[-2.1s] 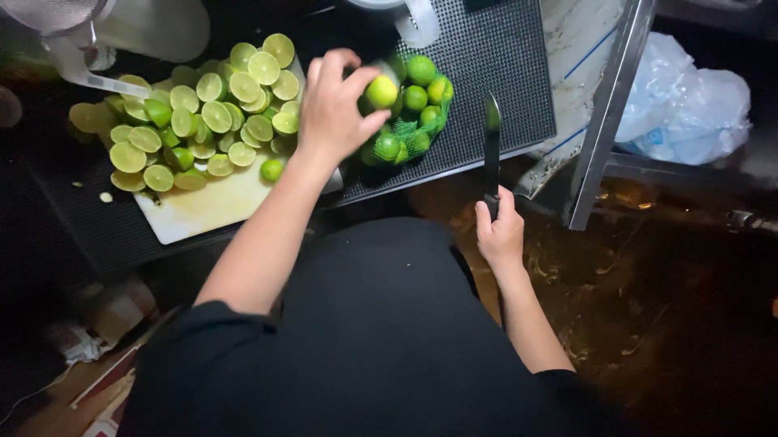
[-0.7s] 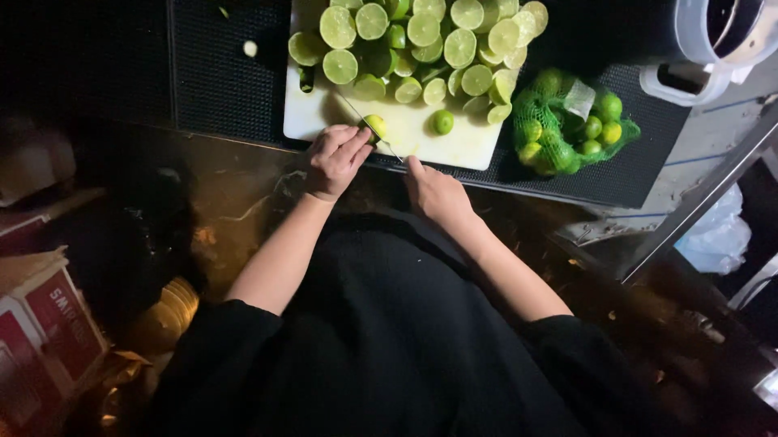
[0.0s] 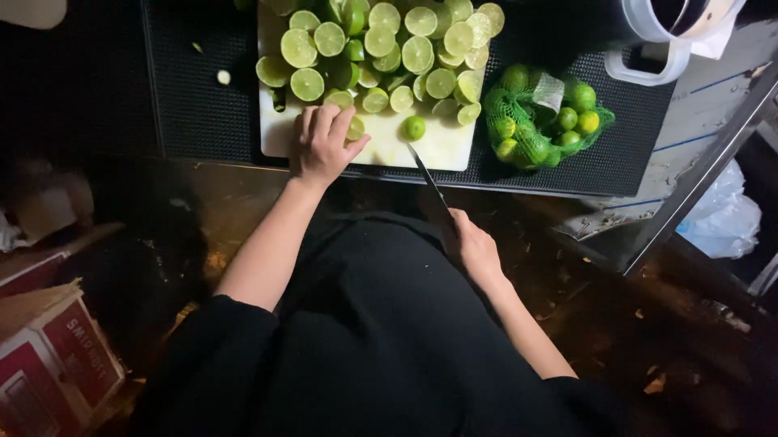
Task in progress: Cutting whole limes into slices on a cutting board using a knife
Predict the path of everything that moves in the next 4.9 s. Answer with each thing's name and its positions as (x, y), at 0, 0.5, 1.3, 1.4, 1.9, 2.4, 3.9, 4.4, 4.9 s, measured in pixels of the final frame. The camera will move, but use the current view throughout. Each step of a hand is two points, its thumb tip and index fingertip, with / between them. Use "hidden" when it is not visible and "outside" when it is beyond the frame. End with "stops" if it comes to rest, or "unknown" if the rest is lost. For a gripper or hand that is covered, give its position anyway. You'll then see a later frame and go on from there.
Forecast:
black-handled knife: (434, 189) (450, 180) (501, 184) (521, 192) (582, 189) (585, 168) (381, 161) (393, 175) (425, 170)
yellowish lime: (351, 126) (391, 79) (405, 98) stops
green lime: hidden hidden hidden hidden hidden hidden (335, 138) (320, 149) (352, 123)
left hand: (371, 132)/(350, 110) (405, 94)/(399, 50) (437, 142)/(440, 143) (439, 123)/(435, 129) (580, 118)/(572, 121) (590, 116)/(583, 123) (338, 150)/(336, 154) (333, 149)/(314, 127) (366, 129)/(349, 104)
right hand: (449, 236)/(449, 213) (460, 230)/(459, 203) (490, 222)/(498, 210) (508, 227)/(516, 216) (563, 222)/(569, 216) (575, 200)/(577, 191) (429, 192)/(409, 166) (421, 200)/(410, 181) (442, 214)/(447, 197)

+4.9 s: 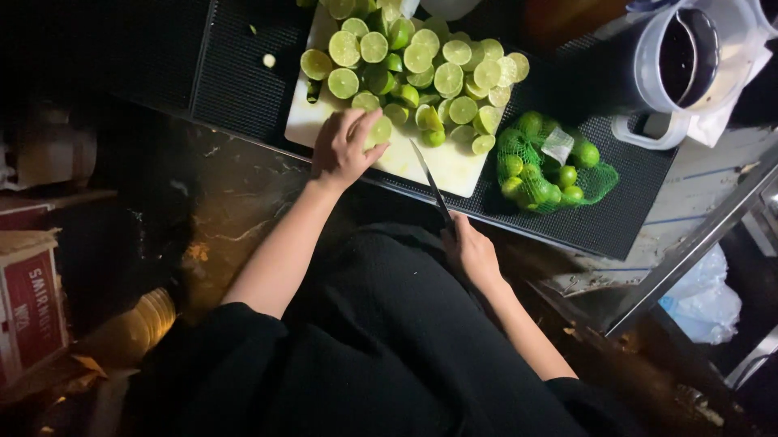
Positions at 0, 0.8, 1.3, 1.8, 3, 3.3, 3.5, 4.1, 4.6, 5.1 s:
black-handled knife: (435, 191) (476, 195) (594, 235) (590, 235) (420, 177) (376, 173) (381, 171) (373, 177) (407, 172) (428, 175)
green lime: (378, 130) (361, 79) hidden hidden hidden hidden hidden hidden hidden hidden
dark green lime: hidden hidden hidden hidden (334, 146) (337, 142) (341, 141) (337, 139) (354, 131) (353, 124)
left hand: (389, 139)/(380, 111) (386, 88)/(363, 53) (561, 181)/(565, 172) (529, 206)/(549, 173) (344, 151)/(333, 142) (346, 156)/(333, 157) (347, 156)/(337, 155) (339, 152)/(325, 136) (356, 144)/(347, 99) (354, 137)/(351, 111)
right hand: (443, 235)/(451, 221) (475, 240)/(480, 223) (565, 265)/(576, 260) (569, 266)/(575, 259) (442, 216)/(447, 201) (418, 210)/(406, 180) (421, 216)/(412, 189) (400, 215)/(394, 193) (413, 213)/(423, 203) (432, 214)/(444, 207)

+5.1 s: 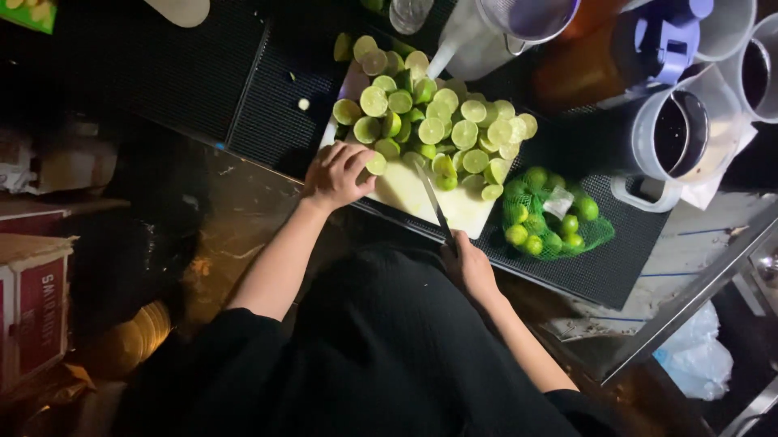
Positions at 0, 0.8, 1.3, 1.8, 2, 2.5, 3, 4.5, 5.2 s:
black-handled knife: (439, 212) (501, 232) (592, 274) (601, 266) (552, 252) (404, 198) (383, 190) (495, 233) (595, 276)
green lime: hidden hidden hidden (573, 216) (456, 188) (357, 173) (361, 172) (347, 85) hidden
left hand: (374, 174)/(375, 152) (368, 114)/(357, 87) (563, 228)/(567, 222) (571, 229)/(576, 208) (453, 200)/(446, 181) (359, 185)/(357, 178) (359, 183)/(358, 180) (357, 84)/(342, 55) (595, 210)/(596, 214)
right hand: (441, 250)/(452, 244) (497, 272)/(503, 259) (575, 305)/(582, 295) (586, 299)/(593, 287) (551, 291)/(558, 272) (437, 228)/(425, 204) (413, 222)/(399, 197) (489, 274)/(495, 261) (579, 306)/(586, 297)

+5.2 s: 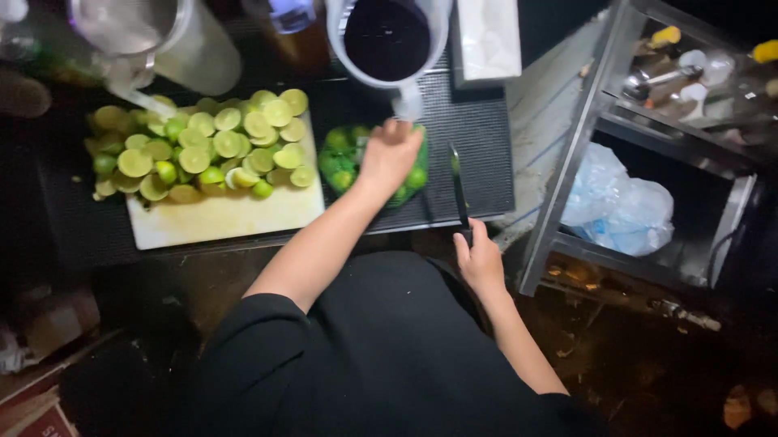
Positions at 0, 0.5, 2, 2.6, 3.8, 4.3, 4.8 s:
black-handled knife: (461, 198) (462, 190) (271, 238) (282, 226) (436, 189) (445, 186) (248, 228)
green lime: (416, 132) (362, 157) (178, 230) (166, 201) hidden hidden hidden
green lime: hidden hidden hidden hidden hidden (389, 158) (186, 221)
left hand: (413, 141)/(414, 145) (371, 158)/(360, 134) (197, 228)/(169, 221) (187, 200)/(154, 193) (371, 183)/(373, 179) (389, 172)/(386, 142) (198, 228)/(181, 227)
right hand: (459, 234)/(466, 221) (464, 229)/(469, 214) (305, 258)/(297, 240) (302, 262)/(307, 247) (438, 226)/(445, 211) (447, 226)/(453, 209) (288, 243)/(277, 230)

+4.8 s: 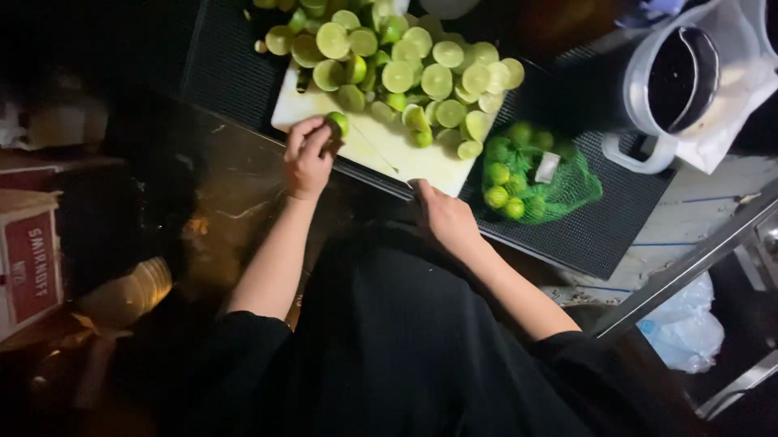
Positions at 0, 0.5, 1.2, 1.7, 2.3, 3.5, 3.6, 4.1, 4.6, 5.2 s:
black-handled knife: (391, 166) (363, 149) (420, 186) (426, 190) (484, 200) (567, 222) (567, 218) (434, 176) (379, 160) (399, 186)
green lime: (336, 125) (341, 122) (355, 118) (251, 2) hidden hidden hidden hidden hidden hidden
green lime: hidden hidden hidden hidden hidden (520, 211) (519, 197) (349, 128) (352, 128) (330, 116)
left hand: (340, 137)/(331, 128) (339, 131)/(336, 134) (371, 126)/(352, 94) (265, 4)/(246, 1) outside (509, 216)/(519, 195) (508, 209)/(523, 183) (343, 139)/(345, 123) (351, 136)/(346, 143) (334, 129)/(325, 106)
right hand: (422, 204)/(417, 185) (398, 192)/(389, 166) (433, 235)/(436, 214) (432, 229)/(438, 213) (478, 241)/(489, 225) (552, 253)/(561, 239) (553, 251)/(561, 237) (453, 225)/(456, 202) (413, 206)/(406, 178) (426, 228)/(418, 204)

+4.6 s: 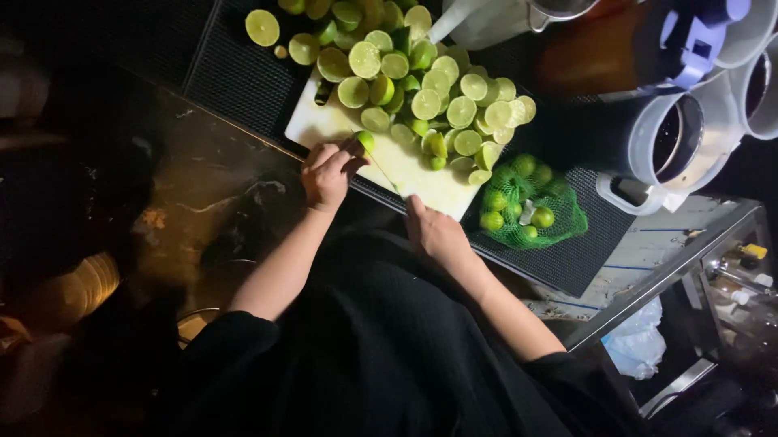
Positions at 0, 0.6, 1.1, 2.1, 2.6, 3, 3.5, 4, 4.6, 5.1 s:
black-handled knife: (387, 177) (401, 204) (433, 205) (447, 205) (537, 240) (557, 245) (536, 241) (400, 181) (372, 158) (410, 214)
green lime: (362, 143) (347, 133) (380, 135) hidden hidden hidden hidden hidden hidden hidden
green lime: (542, 217) (542, 217) (542, 217) (542, 217) (542, 217) (550, 218) (476, 197) (362, 150) stops
left hand: (360, 151)/(354, 158) (347, 145)/(344, 123) (398, 146)/(394, 120) (333, 7)/outside (404, 152)/(403, 140) (543, 222)/(544, 218) (478, 213)/(477, 184) (371, 160)/(356, 158) (363, 162)/(364, 152) (373, 162)/(364, 133)
right hand: (419, 226)/(412, 198) (427, 247)/(419, 223) (433, 244)/(441, 230) (445, 244)/(453, 228) (518, 270)/(529, 260) (540, 275)/(549, 265) (526, 281)/(535, 264) (420, 223)/(421, 204) (406, 202)/(393, 171) (439, 258)/(434, 235)

